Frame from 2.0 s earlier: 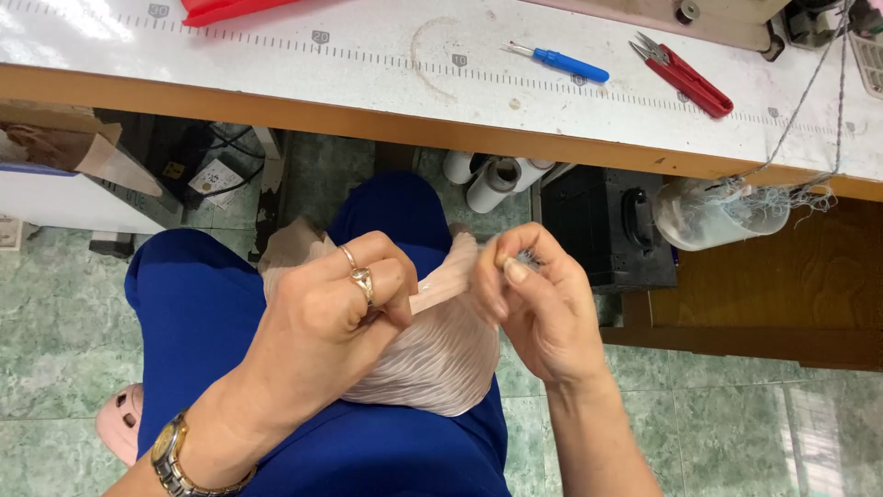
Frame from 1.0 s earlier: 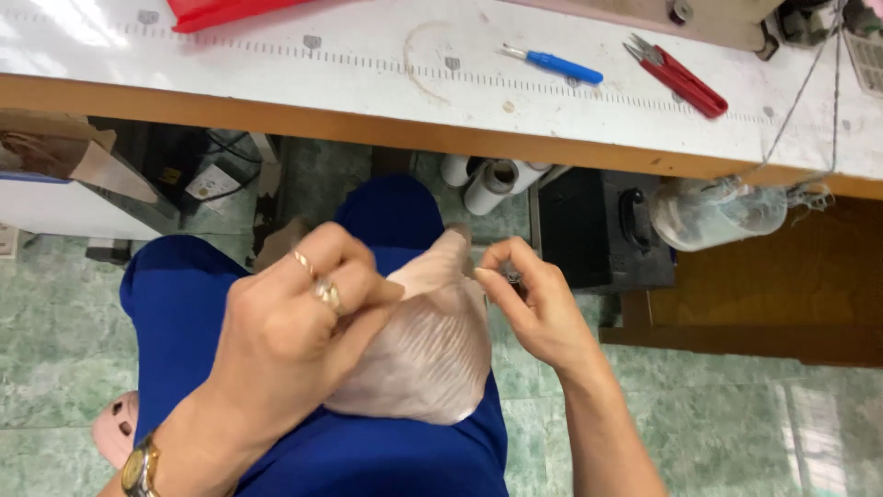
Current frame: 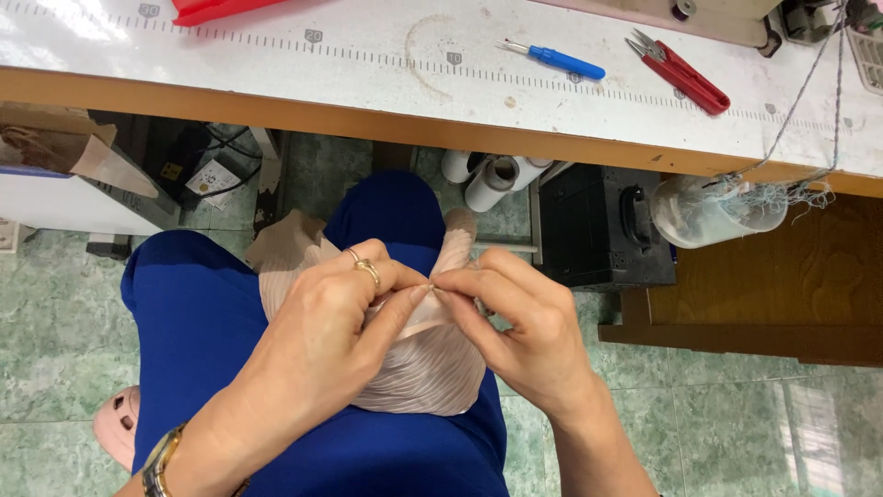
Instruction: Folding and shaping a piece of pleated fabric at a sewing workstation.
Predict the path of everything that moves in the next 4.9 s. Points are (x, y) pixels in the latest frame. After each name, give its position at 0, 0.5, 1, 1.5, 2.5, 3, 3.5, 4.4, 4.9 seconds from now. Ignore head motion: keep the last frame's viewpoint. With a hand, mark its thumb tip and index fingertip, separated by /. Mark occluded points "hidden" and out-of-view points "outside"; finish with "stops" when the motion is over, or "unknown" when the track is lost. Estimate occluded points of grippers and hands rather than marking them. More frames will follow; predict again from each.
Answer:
wad of blue-grey threads: (512, 291) (522, 290) hidden hidden hidden hidden hidden (521, 274) (523, 275)
left hand: (418, 288)/(433, 300) (416, 289)/(423, 309) (423, 297)/(419, 313) (423, 292)/(424, 304) (421, 297)/(426, 297) (427, 314)/(420, 304) (392, 286)/(385, 318) (379, 295)/(373, 323) (430, 302)/(427, 297)
right hand: (444, 290)/(438, 283) (469, 281)/(469, 287) (500, 275)/(492, 282) (465, 290)/(463, 292) (441, 297)/(438, 293) (448, 296)/(446, 304) (440, 297)/(430, 284) (485, 269)/(484, 283) (484, 282)/(487, 286)

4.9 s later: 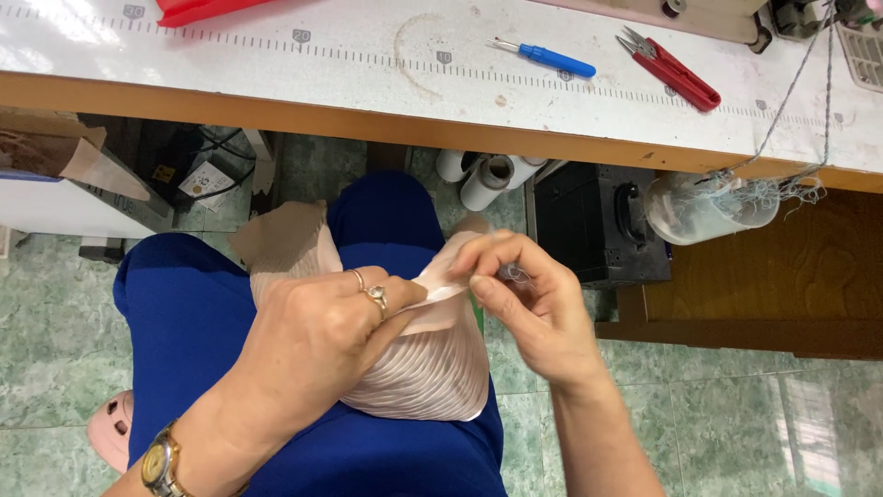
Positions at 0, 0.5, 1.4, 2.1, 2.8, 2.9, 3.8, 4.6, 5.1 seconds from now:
pale pink pleated fabric: (418, 342) (418, 338) (413, 339) (409, 338) (390, 329) (394, 331) (377, 355) stops
wad of blue-grey threads: (515, 273) hidden hidden (508, 287) (517, 262) (518, 259) (505, 302) (513, 272) (519, 252)
left hand: (422, 301)/(419, 296) (407, 285)/(403, 280) (422, 298)/(434, 310) (406, 286)/(420, 299) (374, 280)/(386, 293) (395, 287)/(397, 297) (421, 287)/(419, 287) (413, 276)/(393, 303) (404, 282)/(391, 308)
right hand: (476, 280)/(479, 285) (465, 288)/(456, 272) (475, 271)/(474, 282) (456, 286)/(454, 284) (499, 257)/(506, 269) (482, 259)/(488, 270) (447, 297)/(448, 303) (429, 291)/(418, 286) (496, 260)/(486, 262)

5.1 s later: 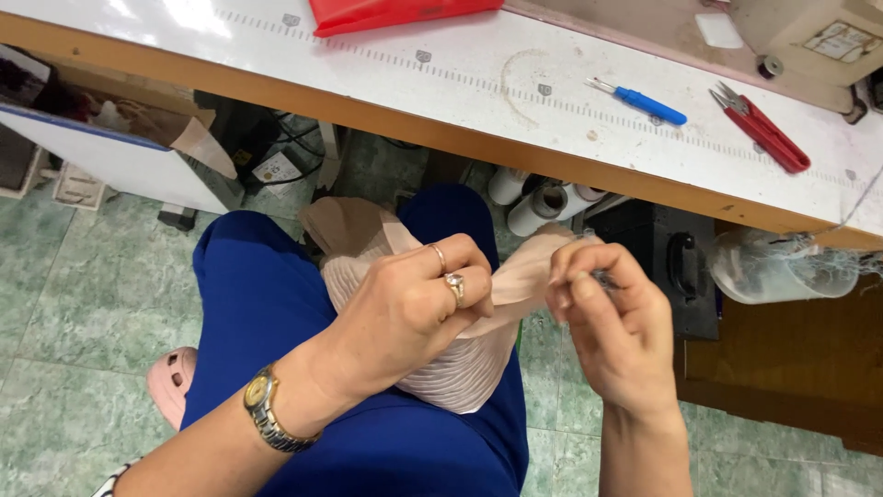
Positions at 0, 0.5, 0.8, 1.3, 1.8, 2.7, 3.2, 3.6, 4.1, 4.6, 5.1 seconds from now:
pale pink pleated fabric: (453, 348) (457, 349) (452, 350) (439, 356) (447, 346) (449, 351) (455, 341) (451, 349) (472, 333) stops
wad of blue-grey threads: (602, 277) (569, 290) (582, 300) (585, 279) hidden hidden (620, 272) hidden hidden hidden (591, 309)
left hand: (485, 288)/(473, 309) (489, 296)/(472, 313) (479, 292)/(472, 311) (483, 287)/(476, 293) (479, 284)/(459, 286) (503, 287)/(501, 308) (497, 283)/(505, 301) (516, 304)/(516, 305) (496, 310)/(498, 324) (512, 296)/(495, 312) (508, 305)/(495, 301)
right hand: (577, 281)/(566, 282) (525, 300)/(510, 272) (526, 302)/(528, 304) (551, 295)/(554, 302) (564, 280)/(570, 280) (510, 303)/(508, 286) (589, 259)/(582, 270) (571, 282)/(565, 294) (564, 273)/(568, 282) (562, 310)/(537, 280) (540, 304)/(537, 310)

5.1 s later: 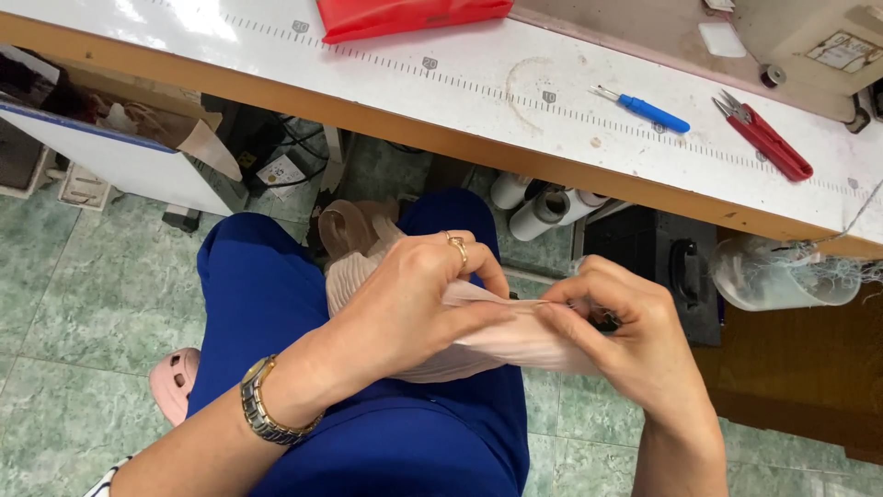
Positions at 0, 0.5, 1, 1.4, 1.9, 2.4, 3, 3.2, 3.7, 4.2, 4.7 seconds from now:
pale pink pleated fabric: (476, 338) (467, 325) (468, 332) (470, 331) (472, 332) (473, 339) (468, 319) (470, 324) (474, 331) (481, 335) (480, 336)
wad of blue-grey threads: (593, 312) (578, 305) (562, 298) (589, 250) (582, 284) (600, 280) (621, 275) (614, 296) (624, 288) (772, 274) outside
left hand: (511, 308)/(498, 303) (472, 278)/(481, 296) (471, 295)/(475, 309) (463, 294)/(469, 313) (497, 291)/(500, 287) (484, 286)/(476, 310) (490, 278)/(506, 276) (493, 283)/(506, 285) (505, 295)/(514, 296) (513, 301)/(522, 305) (493, 310)/(497, 318)
right hand: (542, 307)/(540, 313) (529, 289)/(516, 281) (522, 286)/(519, 296) (591, 264)/(580, 271) (532, 297)/(523, 294) (551, 292)/(554, 297) (584, 267)/(580, 274) (570, 280)/(557, 284) (562, 282)/(559, 276) (567, 284)/(564, 284) (844, 237)/(843, 252)

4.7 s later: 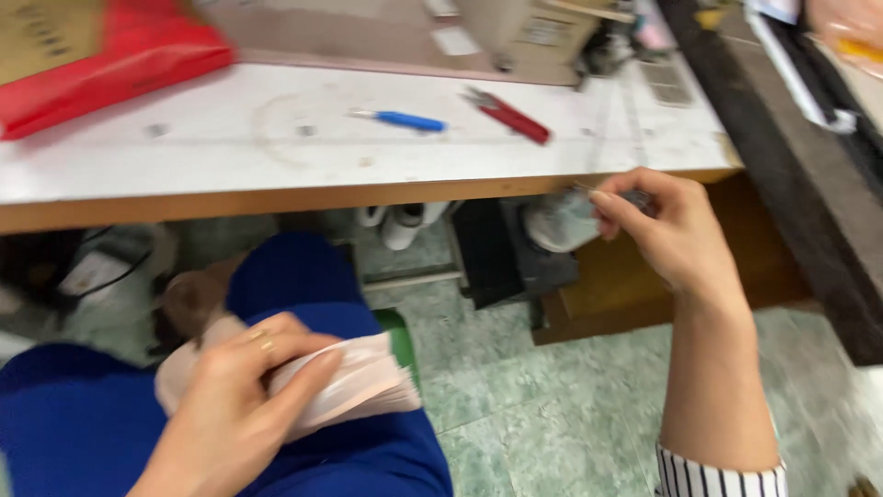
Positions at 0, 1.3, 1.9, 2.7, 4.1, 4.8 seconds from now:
pale pink pleated fabric: (331, 387) (354, 383) (354, 383) (352, 379) (361, 379) (365, 374)
left hand: (334, 357)/(347, 361) (354, 356)/(360, 356) (357, 357)/(372, 353) (356, 361)/(363, 358) (356, 361)/(361, 365) (374, 348)/(384, 349)
right hand: (595, 195)/(598, 207) (630, 207)/(612, 203) (642, 204)/(627, 198) (628, 204)/(651, 208) (657, 185)/(635, 207) (646, 218)/(625, 227)

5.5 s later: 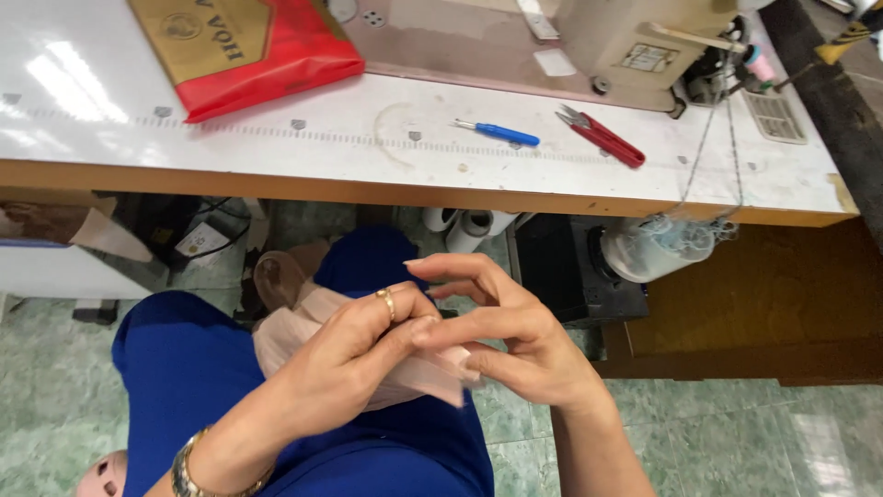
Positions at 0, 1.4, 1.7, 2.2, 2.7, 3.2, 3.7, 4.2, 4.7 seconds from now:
pale pink pleated fabric: (386, 366) (358, 314) (355, 340) (380, 357) (372, 370) (377, 378) (363, 366) (358, 368) (354, 380)
left hand: (428, 320)/(431, 347) (422, 327)/(369, 307) (359, 285)/(388, 285) (372, 295)/(394, 301) (383, 309)/(397, 299) (384, 312)/(397, 308) (382, 316)/(397, 303) (381, 319)/(391, 327) (305, 317)/(325, 312)
right hand: (452, 348)/(423, 342) (400, 274)/(399, 280) (378, 312)/(370, 274) (421, 289)/(414, 289) (394, 302)/(386, 288) (405, 304)/(395, 295) (399, 309)/(396, 308) (429, 291)/(421, 304) (351, 342)/(340, 335)

